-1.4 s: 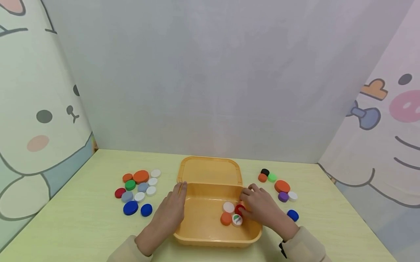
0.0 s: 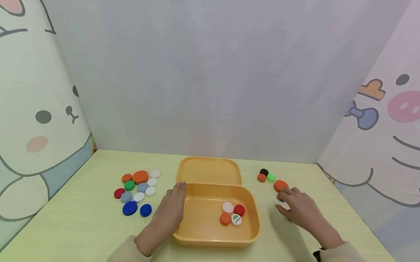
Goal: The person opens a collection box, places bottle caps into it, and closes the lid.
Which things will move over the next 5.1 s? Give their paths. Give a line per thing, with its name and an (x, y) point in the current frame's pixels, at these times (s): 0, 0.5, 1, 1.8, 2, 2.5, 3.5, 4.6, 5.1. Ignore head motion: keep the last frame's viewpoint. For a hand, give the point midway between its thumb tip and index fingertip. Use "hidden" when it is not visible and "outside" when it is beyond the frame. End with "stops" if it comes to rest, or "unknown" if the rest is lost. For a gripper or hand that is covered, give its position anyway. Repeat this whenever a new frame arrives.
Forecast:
blue bottle cap: hidden (292, 214) (292, 215) (289, 211) (286, 208) (272, 199) (244, 215) (244, 228) (244, 229)
right hand: (280, 208) (289, 218) (293, 222) (292, 217) (288, 214) (274, 205) (243, 219) (243, 235) (243, 236)

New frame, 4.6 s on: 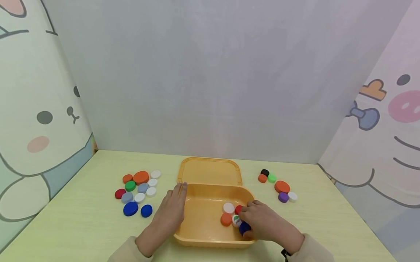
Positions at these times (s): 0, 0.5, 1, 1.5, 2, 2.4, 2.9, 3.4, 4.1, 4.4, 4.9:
right hand: (244, 236) (244, 237) (242, 228) (245, 207) (260, 197) (272, 196) (281, 197) (285, 200) (287, 202) (287, 202) (282, 197)

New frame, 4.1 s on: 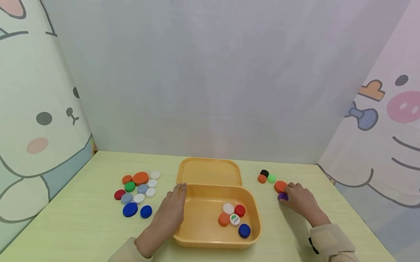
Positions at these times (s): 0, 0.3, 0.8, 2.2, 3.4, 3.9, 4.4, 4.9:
purple bottle cap: (283, 196) (283, 197) (278, 193) (241, 207) (233, 228) stops
right hand: (286, 202) (286, 202) (281, 197) (242, 213) (233, 233) (234, 233) (236, 223) (246, 206)

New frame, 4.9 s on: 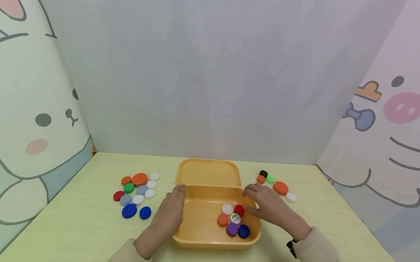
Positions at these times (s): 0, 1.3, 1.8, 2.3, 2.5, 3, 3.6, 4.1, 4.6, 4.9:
white bottle cap: (291, 197) (291, 195) (292, 196) (292, 196) (289, 196) (279, 191) (255, 191) (234, 199) (221, 205) (217, 206)
right hand: (245, 206) (290, 198) (294, 202) (294, 201) (293, 200) (281, 196) (256, 196) (233, 204) (220, 209) (217, 210)

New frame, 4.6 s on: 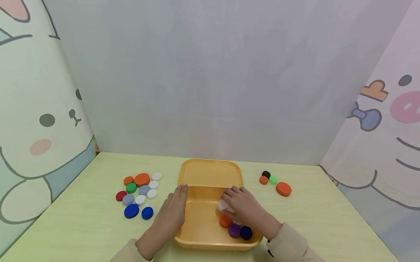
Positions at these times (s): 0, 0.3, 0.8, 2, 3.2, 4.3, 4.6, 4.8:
right hand: (222, 210) (219, 211) (218, 213) (230, 199) (282, 188) (287, 193) stops

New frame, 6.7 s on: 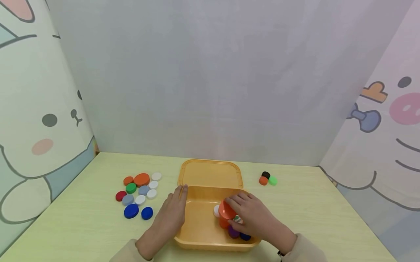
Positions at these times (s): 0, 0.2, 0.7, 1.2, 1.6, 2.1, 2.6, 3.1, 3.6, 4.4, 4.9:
large orange bottle cap: (227, 210) (223, 217) (219, 224) stops
right hand: (226, 215) (222, 221) (217, 229) (217, 229) (223, 220) (241, 194) (259, 183) (266, 181) stops

